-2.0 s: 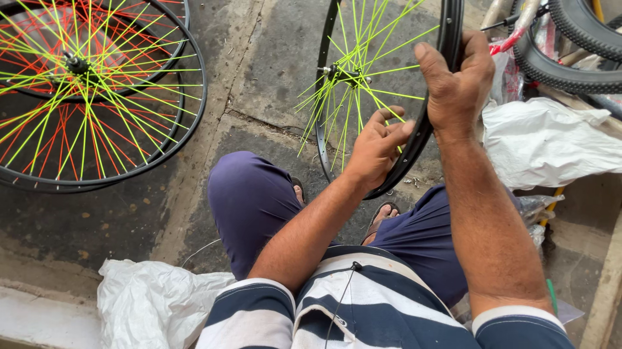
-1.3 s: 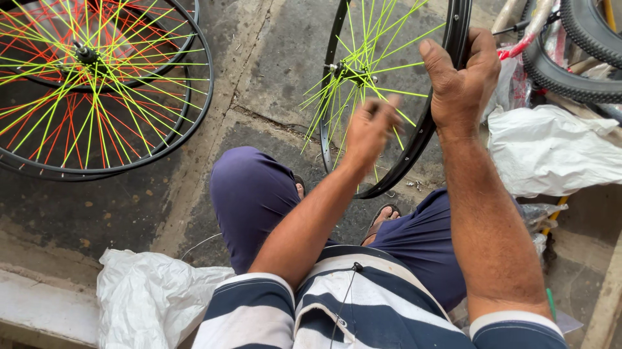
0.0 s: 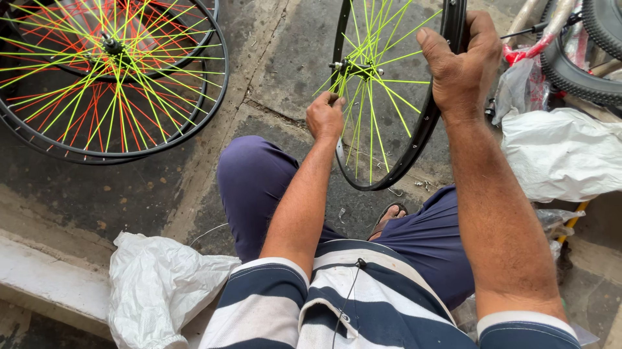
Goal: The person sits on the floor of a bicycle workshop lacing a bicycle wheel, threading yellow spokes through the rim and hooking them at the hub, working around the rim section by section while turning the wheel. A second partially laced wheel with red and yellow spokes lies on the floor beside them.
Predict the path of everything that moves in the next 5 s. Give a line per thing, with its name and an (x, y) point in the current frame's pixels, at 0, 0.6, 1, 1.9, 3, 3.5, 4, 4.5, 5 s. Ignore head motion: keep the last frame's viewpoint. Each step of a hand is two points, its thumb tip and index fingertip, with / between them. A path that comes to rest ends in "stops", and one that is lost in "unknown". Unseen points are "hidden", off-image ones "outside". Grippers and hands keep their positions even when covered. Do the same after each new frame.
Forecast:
black bicycle wheel with yellow spokes: (389, 68) (384, 69) (380, 70) (391, 66) (396, 62) (400, 72) (380, 70) (391, 73) (402, 74)
left hand: (344, 95)/(337, 97) (345, 94)/(338, 87) (342, 81)/(330, 79) (374, 125)/(351, 136) (392, 144)/(392, 142) (419, 114)/(415, 118) (402, 110)/(403, 112) (410, 114)/(410, 116) (416, 118)/(415, 121)
right hand: (424, 37)/(447, 35) (408, 37)/(436, 40) (394, 39)/(423, 43) (423, 37)/(444, 42) (447, 31)/(449, 49) (434, 173)/(432, 165) (425, 171)/(426, 165) (427, 145)/(431, 137) (426, 142)/(431, 132)

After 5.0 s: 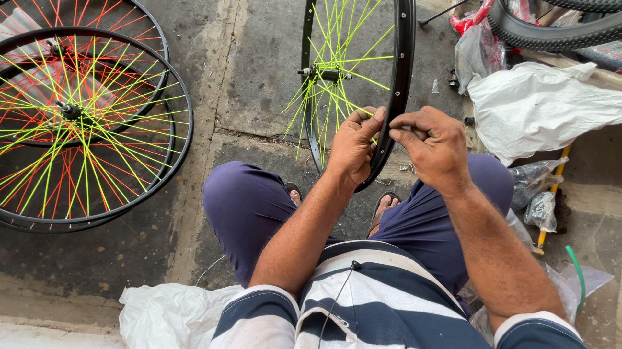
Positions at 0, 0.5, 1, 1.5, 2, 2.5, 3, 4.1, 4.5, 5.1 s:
left hand: (379, 111)/(379, 112) (375, 113)/(373, 108) (371, 117)/(368, 107) (371, 119)/(365, 106) (371, 116)/(367, 103) (373, 115)/(367, 102) (376, 111)/(369, 103) (385, 123)/(381, 109) (385, 122)/(381, 109) (389, 123)/(385, 107)
right hand: (393, 132)/(395, 121) (388, 125)/(407, 105) (394, 146)/(396, 143) (396, 164)/(392, 158) (399, 162)/(398, 157) (401, 161)/(403, 155) (421, 111)/(417, 116) (427, 129)/(426, 126) (397, 140)/(401, 130) (411, 110)/(425, 89)

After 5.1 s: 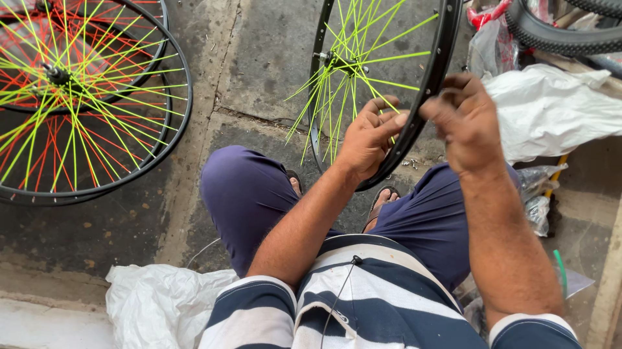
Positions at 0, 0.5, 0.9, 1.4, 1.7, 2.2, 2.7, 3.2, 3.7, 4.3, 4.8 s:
black bicycle wheel with yellow spokes: (377, 66) (374, 59) (370, 60) (370, 62) (371, 63) (371, 60) stops
left hand: (401, 117)/(397, 99) (401, 112)/(398, 96) (400, 109)/(397, 95) (400, 111)/(396, 98) (400, 111)/(397, 99) (408, 109)/(404, 101) (324, 82)/(315, 81) (330, 95)/(322, 91) (366, 114)/(353, 117) (377, 126)/(366, 114) (397, 115)/(397, 115)
right hand: (428, 105)/(443, 84) (409, 39)/(430, 35) (402, 40)/(426, 34) (398, 41)/(424, 34) (398, 43)/(423, 37) (404, 46)/(427, 39) (400, 42)/(424, 34) (388, 42)/(412, 35) (397, 42)/(418, 30) (408, 21)/(428, 14) (436, 72)/(433, 61)

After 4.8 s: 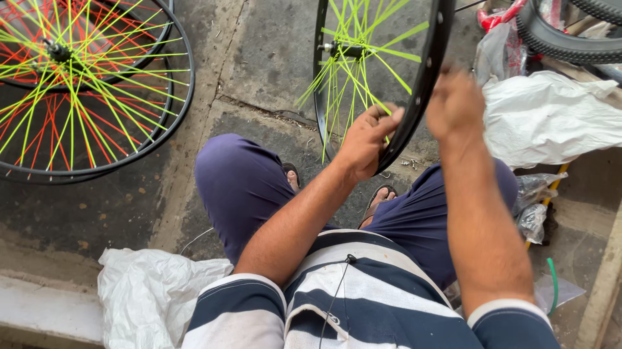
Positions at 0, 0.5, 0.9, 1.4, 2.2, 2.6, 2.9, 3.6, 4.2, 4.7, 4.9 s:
black bicycle wheel with yellow spokes: (375, 53) (375, 53) (377, 53) (381, 52) (381, 54) (378, 54) (385, 55) (386, 56) (388, 57) (386, 45) (384, 43)
left hand: (400, 113)/(399, 113) (406, 97)/(406, 99) (405, 96)/(405, 97) (410, 98)/(409, 101) (405, 104)/(403, 94) (403, 103)/(398, 95) (405, 108)/(400, 97) (406, 109)/(400, 97) (410, 108)/(404, 100) (395, 115)/(386, 107) (398, 111)/(401, 114)
right hand: (441, 72)/(440, 61) (421, 165)/(418, 158) (438, 140)/(433, 138) (423, 121)/(428, 111) (425, 115)/(440, 106) (416, 163)/(412, 154) (416, 159)/(412, 161) (422, 154)/(420, 149) (480, 60)/(482, 65) outside/(487, 2) outside

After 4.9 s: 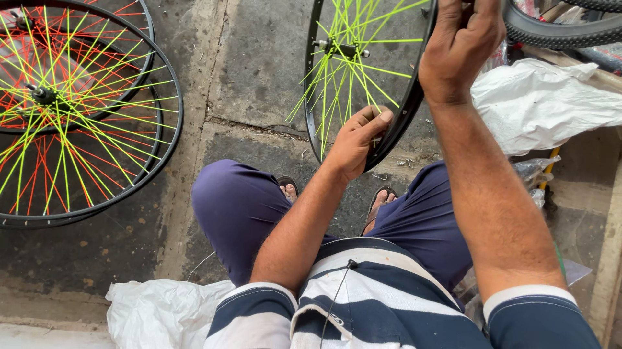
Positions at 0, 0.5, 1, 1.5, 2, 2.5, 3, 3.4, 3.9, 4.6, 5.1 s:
black bicycle wheel with yellow spokes: (367, 53) (371, 66) (373, 66) (368, 56) (362, 58) (364, 55) (365, 61) (370, 67) (371, 65) (369, 64) (368, 58)
left hand: (388, 116)/(392, 119) (395, 119)/(392, 109) (395, 118)/(391, 109) (392, 117)/(388, 108) (387, 110)/(385, 99) (390, 109)/(388, 96) (397, 117)/(380, 106) (426, 141)/(428, 128) (431, 140)/(432, 128) (428, 138)/(424, 133) (427, 131)/(423, 127)
right hand: outside (409, 141)/(415, 133) (406, 137)/(410, 127) (402, 134)/(409, 127) (399, 123)/(410, 111) (395, 35)/(422, 29) (402, 49)/(427, 32) (418, 74)/(441, 56) (419, 76)/(442, 53) (418, 82)/(438, 65) (415, 76)/(435, 56)

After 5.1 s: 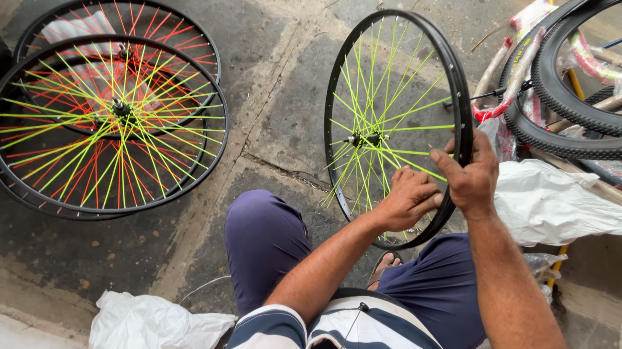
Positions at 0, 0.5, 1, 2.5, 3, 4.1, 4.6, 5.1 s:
black bicycle wheel with yellow spokes: (395, 131) (382, 132) (384, 133) (388, 134) (384, 132) stops
left hand: (440, 202)/(436, 198) (346, 149)/(337, 145) (340, 152)/(336, 147) (334, 152)/(336, 150) (360, 155)/(350, 157) (384, 180)/(373, 183) (394, 190)/(398, 190) (402, 179)/(403, 182)
right hand: (434, 152)/(453, 139) (405, 131)/(427, 112) (405, 133)/(427, 115) (411, 132)/(436, 111) (403, 128)/(428, 108) (411, 108)/(430, 95) (449, 107)/(435, 115) (413, 226)/(415, 224)

